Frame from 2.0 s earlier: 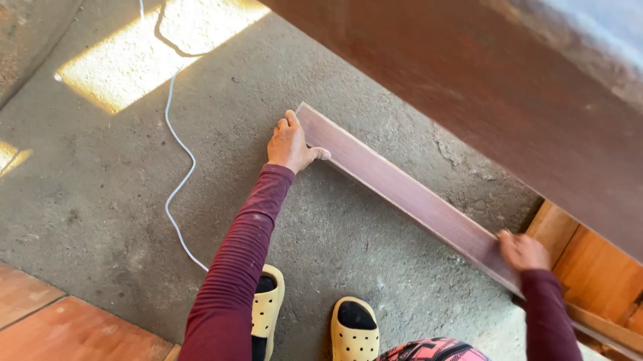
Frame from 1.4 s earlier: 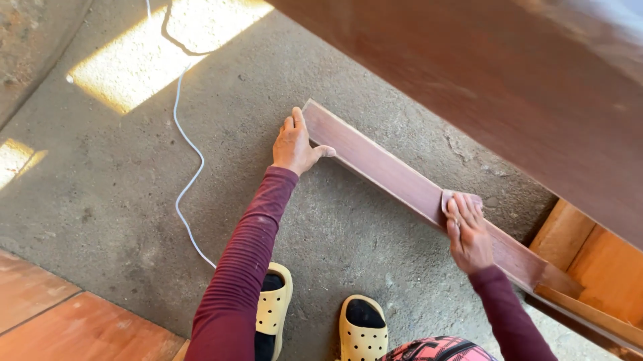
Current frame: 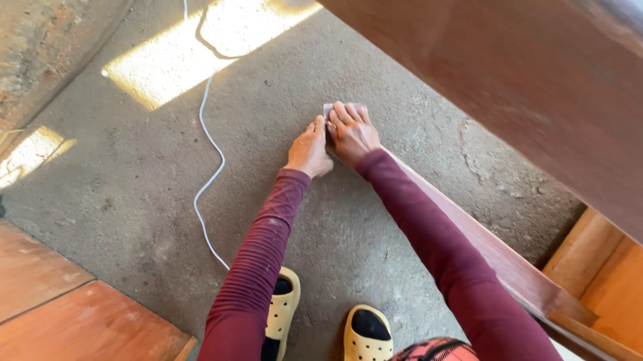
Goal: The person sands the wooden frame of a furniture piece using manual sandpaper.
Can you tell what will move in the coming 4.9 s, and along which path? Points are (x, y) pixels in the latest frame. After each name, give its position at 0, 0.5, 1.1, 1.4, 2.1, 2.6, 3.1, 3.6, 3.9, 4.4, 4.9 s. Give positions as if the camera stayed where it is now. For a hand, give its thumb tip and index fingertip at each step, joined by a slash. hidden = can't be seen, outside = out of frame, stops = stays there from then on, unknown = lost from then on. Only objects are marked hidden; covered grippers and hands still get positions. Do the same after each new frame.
folded piece of sandpaper: (345, 113) (348, 123) (387, 165) (457, 239) (426, 220) (387, 174) (356, 139) (392, 161) (398, 167) (365, 150) (290, 122)
left hand: (325, 157)/(319, 117) (325, 155)/(319, 121) (321, 158)/(313, 116) (321, 156)/(318, 116) (322, 159)/(317, 118) (358, 191)/(376, 152) (358, 155)/(363, 151) (389, 173)/(406, 167) (396, 183)/(412, 170) (361, 165)/(378, 146) (284, 132)/(275, 128)
right hand: (334, 131)/(335, 115) (341, 147)/(340, 125) (374, 186)/(374, 163) (447, 261)/(448, 236) (414, 240)/(410, 214) (379, 209)/(373, 174) (459, 218)/(471, 212) (461, 218)/(468, 221) (462, 219)/(468, 224) (463, 219)/(469, 224) (460, 224)/(473, 215)

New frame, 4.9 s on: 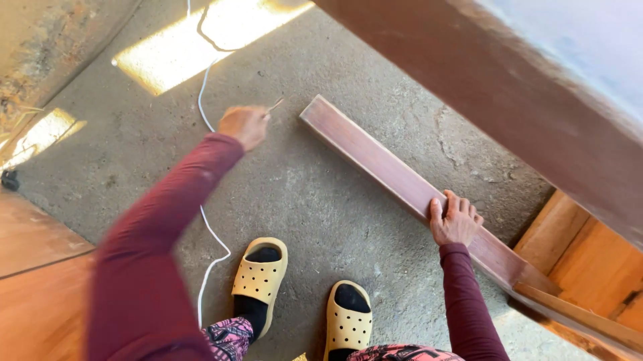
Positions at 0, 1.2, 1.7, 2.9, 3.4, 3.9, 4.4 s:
folded piece of sandpaper: (273, 106) (184, 43) outside outside outside outside outside
left hand: (268, 115)/(259, 113) (169, 66)/(178, 49) (456, 80)/outside outside outside outside outside
right hand: (435, 198)/(447, 189) outside outside outside outside outside outside

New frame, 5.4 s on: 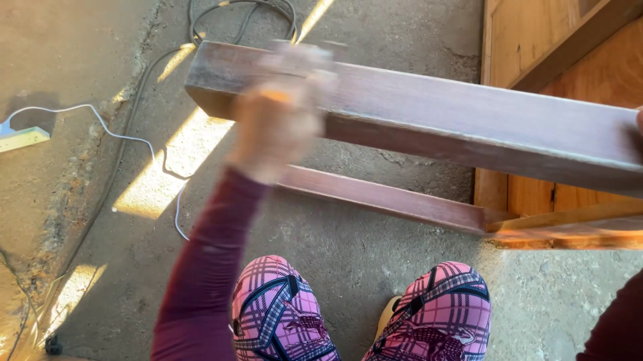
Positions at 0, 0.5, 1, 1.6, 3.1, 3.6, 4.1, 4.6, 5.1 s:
folded piece of sandpaper: (301, 62) (260, 58) (274, 47) (296, 53) (360, 85) (391, 83) (371, 93) (364, 117) (307, 133)
left hand: (322, 81)/(320, 76) (297, 69)/(297, 65) (319, 62)/(306, 67) (337, 45)/(328, 55) (384, 96)/(370, 86) (416, 100)/(402, 83) (401, 112)/(390, 90) (359, 116)/(368, 105) (302, 150)/(326, 137)

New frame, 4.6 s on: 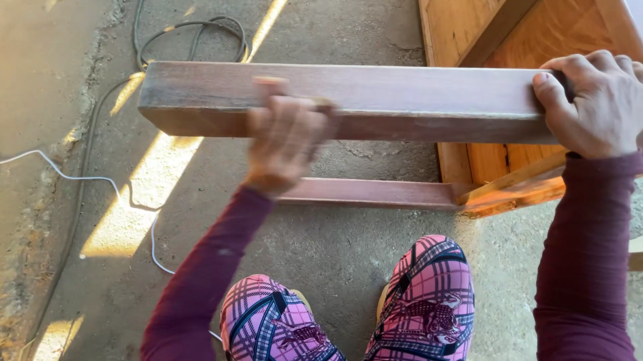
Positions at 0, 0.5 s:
folded piece of sandpaper: (311, 118) (261, 142)
left hand: (308, 118)/(312, 106) (259, 159)/(280, 143)
right hand: (554, 91)/(553, 86) (628, 116)/outside

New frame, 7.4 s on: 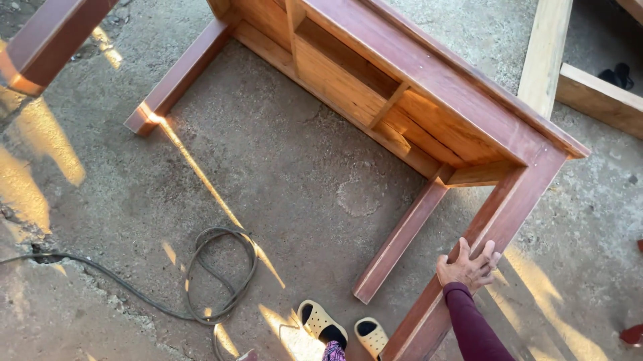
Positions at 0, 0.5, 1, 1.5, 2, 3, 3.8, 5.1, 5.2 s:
folded piece of sandpaper: hidden hidden (245, 313) (271, 179) (296, 84) outside (293, 22) (243, 6) (264, 17)
right hand: (445, 258)/(463, 239) (444, 255)/(460, 237) (445, 246)/(458, 230) (438, 255)/(453, 242) (427, 203)/(442, 195) (362, 64)/(376, 61) (363, 48)/(373, 45) (302, 17)/(317, 14) (301, 14)/(314, 10)

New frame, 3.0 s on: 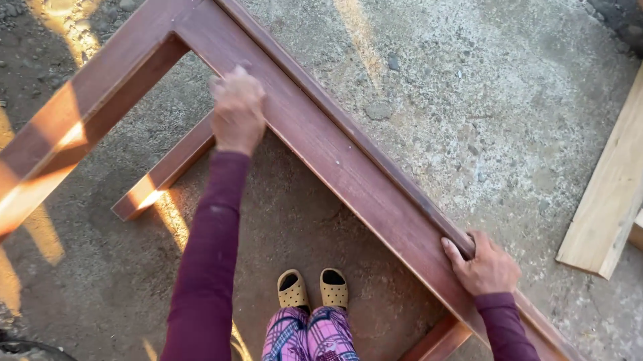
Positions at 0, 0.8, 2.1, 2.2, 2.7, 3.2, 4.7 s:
folded piece of sandpaper: (236, 78) (341, 188) (259, 151) (289, 183) (282, 174) (247, 127) (209, 52)
left hand: (253, 89)/(251, 88) (343, 198)/(350, 201) (272, 169)/(257, 146) (296, 199)/(283, 177) (296, 196)/(285, 172) (264, 141)/(249, 127) (188, 50)/(186, 32)
right hand: (445, 243)/(471, 235) (457, 238)/(477, 235) (362, 171)/(390, 162) (361, 168)/(387, 156) (364, 166)/(390, 157) (364, 163)/(393, 158) (335, 131)/(362, 116)

